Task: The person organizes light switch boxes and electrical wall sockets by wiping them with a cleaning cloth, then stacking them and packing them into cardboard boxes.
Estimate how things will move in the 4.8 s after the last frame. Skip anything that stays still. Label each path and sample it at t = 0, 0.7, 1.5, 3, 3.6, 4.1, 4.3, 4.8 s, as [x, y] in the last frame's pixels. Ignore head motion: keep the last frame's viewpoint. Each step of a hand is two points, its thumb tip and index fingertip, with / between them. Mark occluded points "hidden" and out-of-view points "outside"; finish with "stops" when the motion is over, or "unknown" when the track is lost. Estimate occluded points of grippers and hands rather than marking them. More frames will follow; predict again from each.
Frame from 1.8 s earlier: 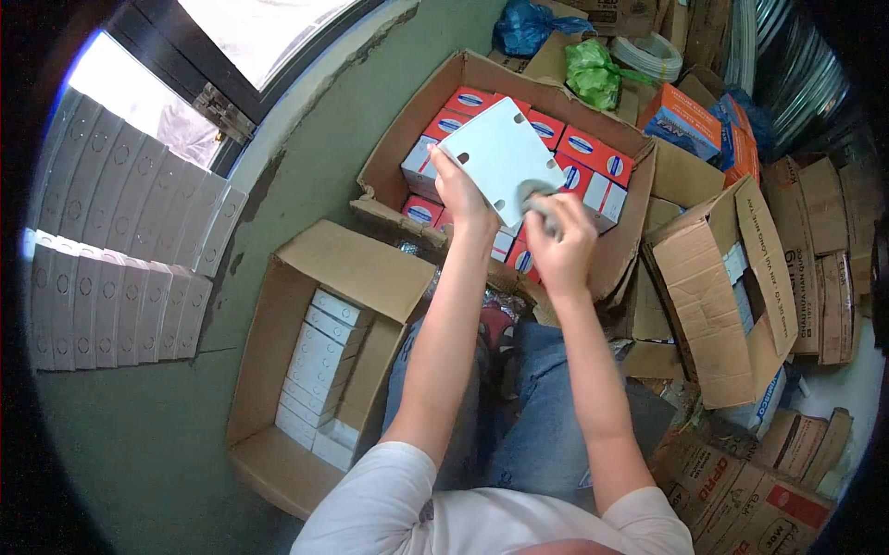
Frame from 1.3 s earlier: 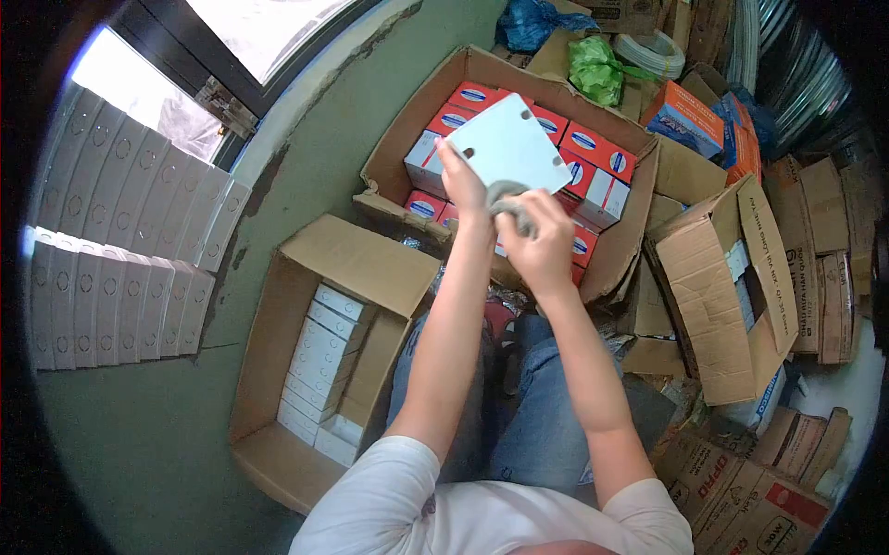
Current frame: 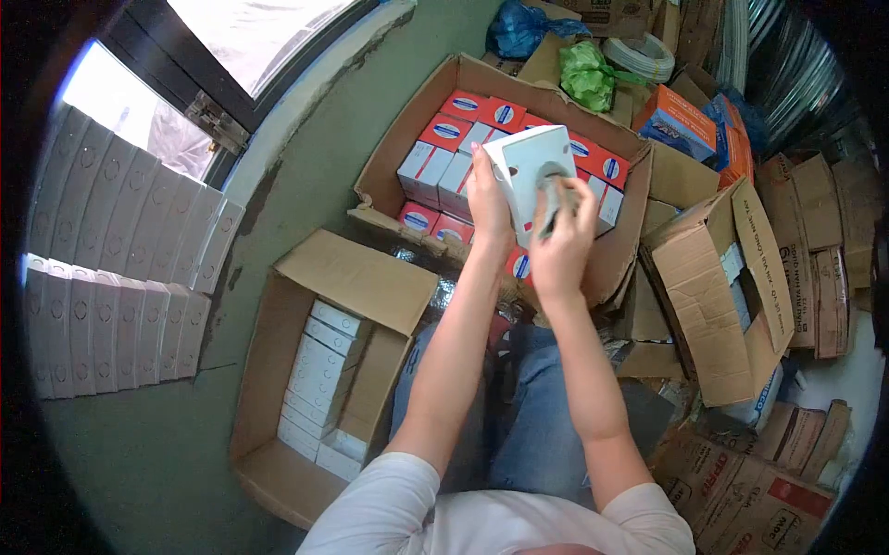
gray cleaning cloth: [551, 191] [558, 182] [531, 186] [581, 183] [582, 184] [540, 208] [549, 198] [555, 205]
left hand: [466, 146]/[509, 149] [462, 143]/[510, 152] [474, 145]/[514, 162] [503, 157]/[514, 192] [512, 159]/[520, 193] [509, 160]/[515, 182] [495, 161]/[511, 178] [495, 168]/[516, 184]
right hand: [542, 205]/[555, 177] [553, 192]/[563, 158] [538, 193]/[548, 159] [579, 183]/[589, 158] [580, 188]/[589, 159] [541, 214]/[536, 182] [549, 200]/[547, 170] [548, 207]/[546, 173]

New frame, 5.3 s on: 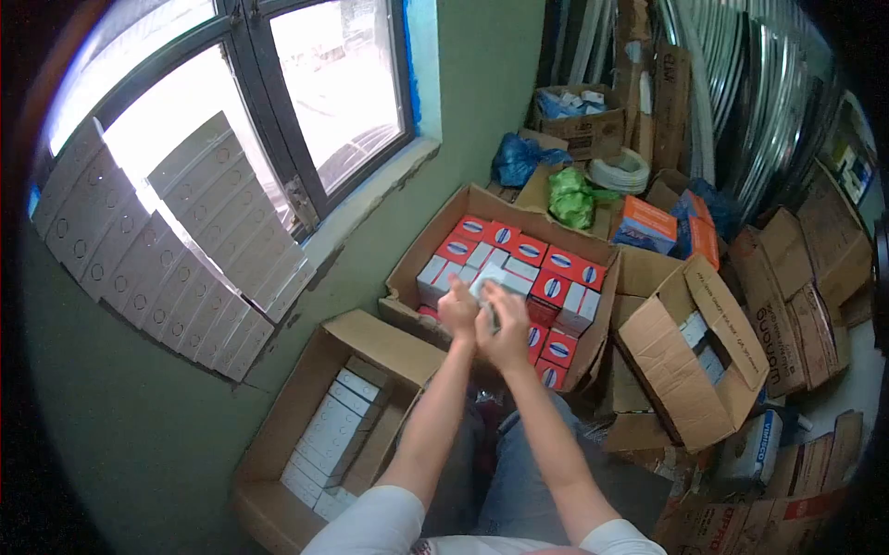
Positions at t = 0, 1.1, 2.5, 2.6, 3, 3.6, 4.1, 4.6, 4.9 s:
white plastic switch box: [492, 284] [496, 322] [519, 304] [512, 308] [507, 307] [496, 287] [505, 287] stops
gray cleaning cloth: [488, 307] [506, 324] [535, 309] [511, 317] [508, 310] [518, 281] [522, 285] [543, 284] [530, 289]
left hand: [450, 275]/[466, 283] [481, 281]/[488, 301] [502, 283]/[510, 296] [493, 275]/[499, 298] [478, 275]/[483, 300] [459, 269]/[469, 299] [469, 268]/[480, 294] stops
right hand: [482, 311]/[486, 294] [507, 320]/[505, 306] [540, 311]/[540, 296] [516, 321]/[514, 302] [506, 319]/[503, 306] [522, 290]/[516, 278] [521, 295]/[517, 283] [547, 290]/[543, 280] [531, 295]/[526, 284]

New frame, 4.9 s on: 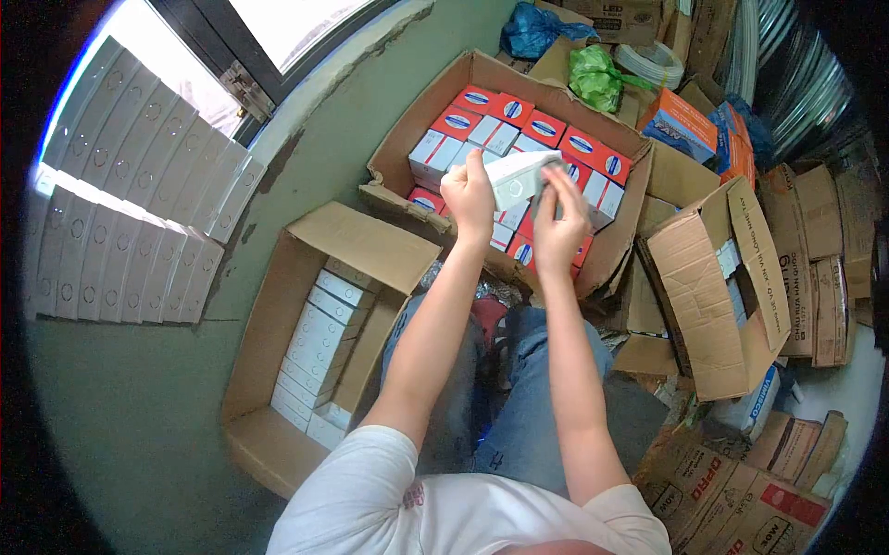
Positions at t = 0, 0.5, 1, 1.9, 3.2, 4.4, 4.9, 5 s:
white plastic switch box: [518, 178] [518, 173] [521, 173] [573, 199] [523, 186] [512, 186] [507, 186] [505, 186]
gray cleaning cloth: [550, 179] [525, 176] [504, 184] [618, 199] [524, 185] stops
left hand: [472, 152]/[484, 187] [464, 148]/[481, 184] [461, 151]/[476, 184] [565, 206]/[566, 193] [488, 139]/[496, 175] [484, 162]/[487, 178] [465, 161]/[485, 173] [459, 161]/[480, 173]
right hand: [551, 188]/[546, 172] [527, 194]/[519, 175] [507, 201]/[501, 180] [619, 182]/[609, 177] [518, 195]/[521, 173] [524, 211]/[525, 179] [548, 191]/[546, 162] [548, 192]/[537, 169]

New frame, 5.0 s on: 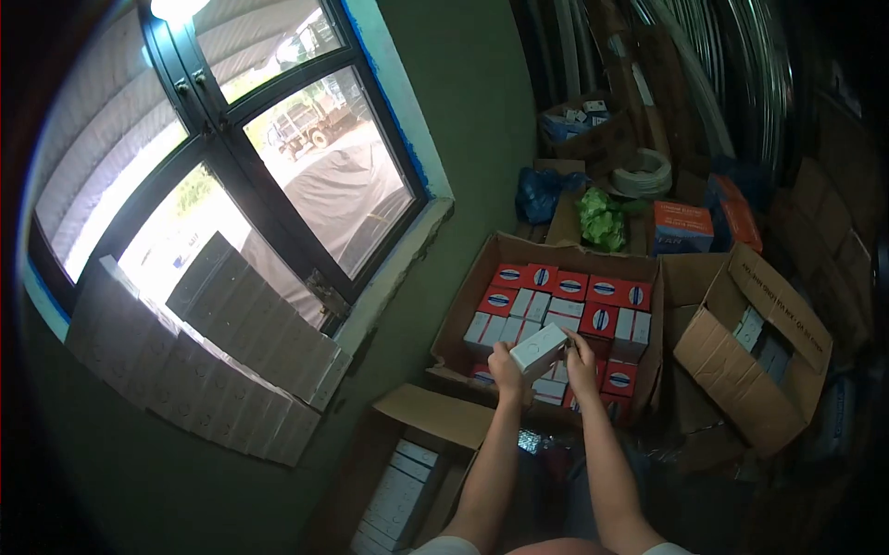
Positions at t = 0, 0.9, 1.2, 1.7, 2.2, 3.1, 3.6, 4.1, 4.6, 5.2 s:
white plastic switch box: [538, 352] [542, 356] [540, 339] [543, 338] [550, 336] [551, 334] [537, 317] [552, 318] [538, 316] [564, 329]
gray cleaning cloth: [551, 351] [548, 344] [559, 326] [564, 327] [579, 306] [588, 332] [540, 350] [544, 350] [548, 349] [579, 352]
left hand: [500, 341]/[518, 346] [539, 341]/[537, 339] [504, 328]/[523, 350] [511, 327]/[522, 357] [522, 329]/[529, 354] [516, 327]/[519, 329] [520, 314]/[519, 312] [552, 324]/[544, 316] [530, 317]/[523, 311] [556, 330]/[551, 325]
right hand: [571, 348]/[560, 332] [553, 356]/[541, 336] [563, 347]/[553, 324] [560, 346]/[549, 322] [579, 331]/[575, 302] [578, 324]/[590, 313] [540, 358]/[538, 346] [566, 337]/[567, 325] [543, 346]/[538, 340] [576, 351]/[568, 342]

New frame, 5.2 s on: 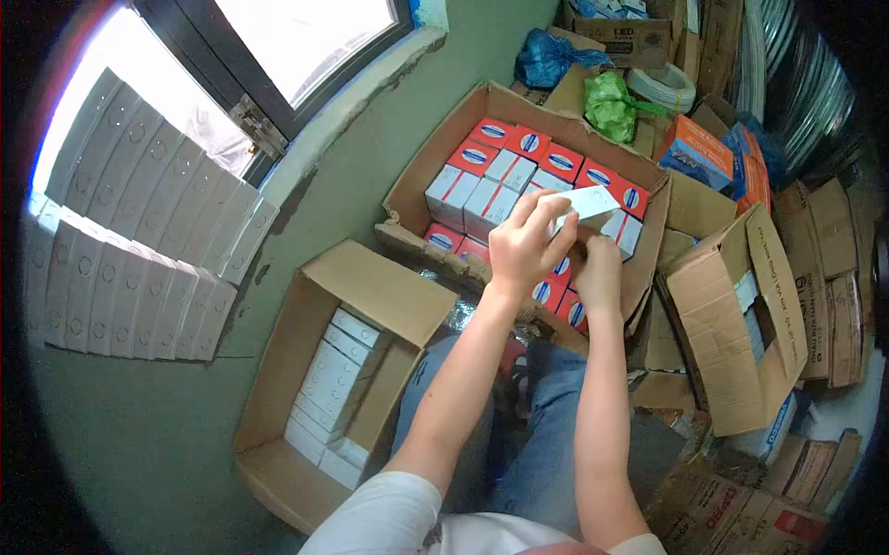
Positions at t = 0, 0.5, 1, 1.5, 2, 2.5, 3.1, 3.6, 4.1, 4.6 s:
white plastic switch box: [579, 215] [581, 218] [586, 208] [579, 221] [574, 195] [560, 200] [568, 199] [516, 191] [546, 211] [568, 209]
gray cleaning cloth: [578, 247] [577, 254] [565, 256] [552, 259] [576, 244] [565, 249] [584, 238] [545, 223] [556, 224] [578, 221]
left hand: [568, 212]/[562, 203] [574, 211]/[557, 195] [584, 217]/[560, 190] [568, 235]/[549, 220] [575, 214]/[546, 183] [548, 213]/[527, 186] [568, 212]/[538, 186] [505, 194]/[485, 196] [519, 203]/[511, 203] [543, 207]/[534, 205]
right hand: [574, 245]/[568, 230] [553, 260]/[544, 245] [589, 222]/[576, 209] [546, 266]/[555, 228] [579, 259]/[570, 233] [560, 269]/[555, 250] [578, 239]/[565, 230] [550, 215]/[530, 208] [542, 219]/[542, 221] [561, 212]/[569, 213]

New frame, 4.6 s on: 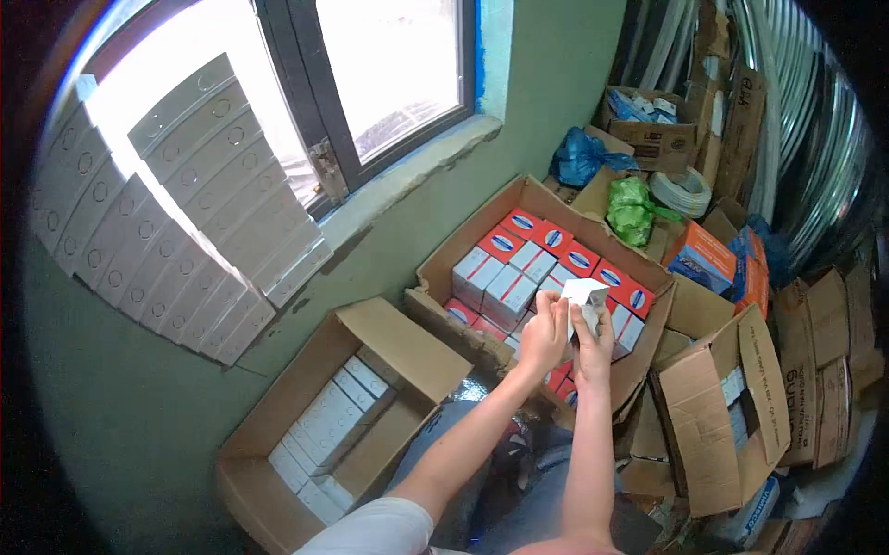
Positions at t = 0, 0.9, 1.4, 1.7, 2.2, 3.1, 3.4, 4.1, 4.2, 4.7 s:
white plastic switch box: [583, 305] [568, 320] [586, 328] [576, 314] [582, 319] [585, 318] [573, 315] [406, 246] [293, 163] [171, 50]
gray cleaning cloth: [590, 316] [581, 320] [578, 313] [564, 318] [572, 313] [578, 326] [575, 316] [564, 332] [548, 335] [533, 335]
left hand: [564, 301]/[556, 298] [552, 294]/[559, 303] [559, 297]/[562, 286] [538, 288]/[541, 276] [548, 300]/[544, 282] [572, 310]/[553, 285] [566, 314]/[546, 286] [404, 306]/[395, 225] [289, 222]/[266, 133] unknown
right hand: [578, 307]/[584, 309] [577, 306]/[584, 307] [564, 309]/[575, 296] [550, 317]/[551, 303] [563, 307]/[569, 299] [564, 322]/[572, 315] [575, 332]/[581, 318] [579, 334]/[575, 326] [570, 328]/[565, 338] [560, 326]/[547, 320]

